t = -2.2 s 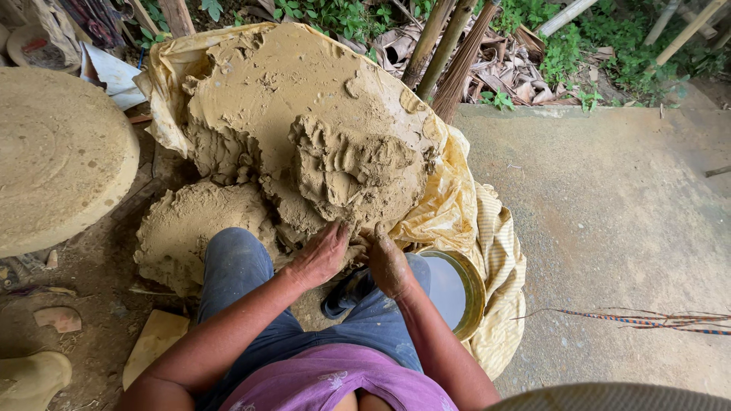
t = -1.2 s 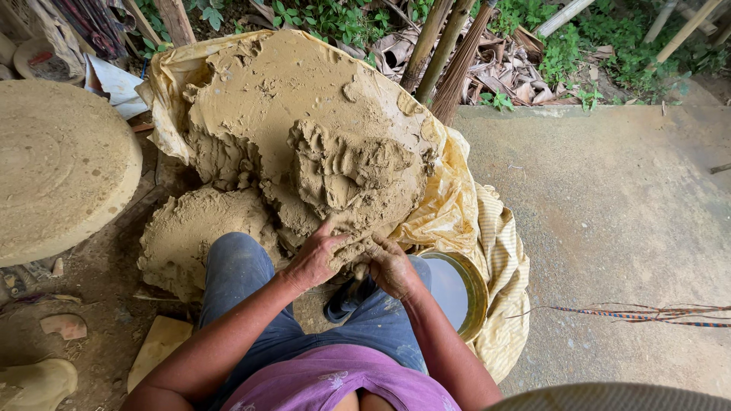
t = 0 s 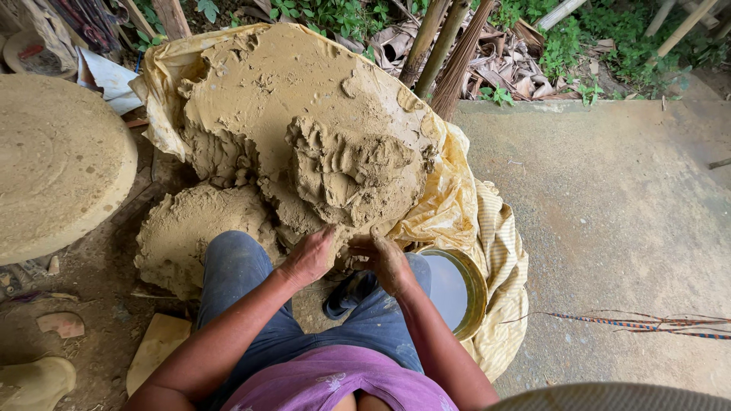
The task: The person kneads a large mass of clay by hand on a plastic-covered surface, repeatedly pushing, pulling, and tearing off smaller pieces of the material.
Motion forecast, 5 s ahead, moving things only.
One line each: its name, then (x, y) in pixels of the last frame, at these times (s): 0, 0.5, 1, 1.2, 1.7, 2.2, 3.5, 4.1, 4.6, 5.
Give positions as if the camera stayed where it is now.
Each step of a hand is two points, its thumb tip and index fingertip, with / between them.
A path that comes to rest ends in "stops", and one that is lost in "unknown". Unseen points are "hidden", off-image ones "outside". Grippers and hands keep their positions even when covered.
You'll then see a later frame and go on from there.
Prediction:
left hand: (329, 238)/(335, 219) (356, 247)/(362, 231) (345, 247)/(349, 223) (332, 246)/(339, 217) (325, 237)/(336, 218) (338, 250)/(346, 229) (339, 252)/(351, 224) (325, 241)/(346, 227) (329, 246)/(345, 224) (334, 256)/(351, 226)
right hand: (378, 227)/(350, 236) (363, 239)/(350, 234) (361, 240)/(359, 240) (357, 242)/(354, 242) (382, 228)/(351, 227) (359, 243)/(352, 225) (368, 251)/(365, 226) (357, 253)/(350, 247) (357, 252)/(356, 253) (363, 237)/(362, 239)

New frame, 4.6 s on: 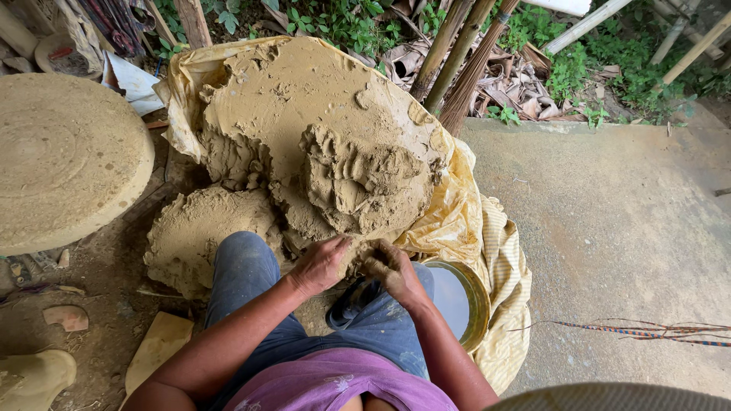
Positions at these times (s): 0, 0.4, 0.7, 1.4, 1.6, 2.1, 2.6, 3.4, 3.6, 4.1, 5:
handful of wet tan clay: (360, 256) (362, 257) (365, 252) (373, 256) (370, 261) (361, 259) (361, 257) (360, 255) (360, 258) (350, 246) (337, 244)
left hand: (338, 249)/(356, 228) (343, 258)/(362, 230) (359, 258)/(361, 227) (350, 256)/(376, 234) (342, 251)/(372, 235) (337, 248)/(353, 228) (330, 248)/(347, 225) (338, 249)/(346, 232) (340, 252)/(343, 232) (335, 234)/(333, 228) (318, 211)/(326, 205)
right hand: (367, 255)/(365, 256) (373, 242)/(371, 244) (372, 246)/(374, 235) (387, 253)/(383, 243) (386, 256)/(375, 248) (372, 250)/(358, 253) (381, 249)/(368, 244) (376, 246)/(361, 240) (373, 250)/(359, 249) (393, 198)/(402, 177) (391, 217)/(411, 180)

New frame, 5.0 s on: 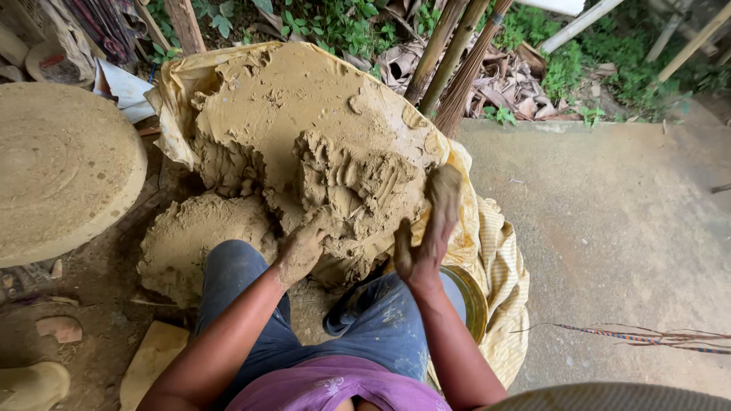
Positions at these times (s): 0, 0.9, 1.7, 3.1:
handful of wet tan clay: (339, 252) (348, 251) (360, 253) (362, 256)
left hand: (319, 219)/(327, 213) (342, 253)/(345, 229) (363, 257)/(356, 223) (340, 261)/(353, 237)
right hand: (392, 224)/(411, 187) (354, 254)/(355, 229) (374, 245)/(377, 230) (365, 261)/(369, 237)

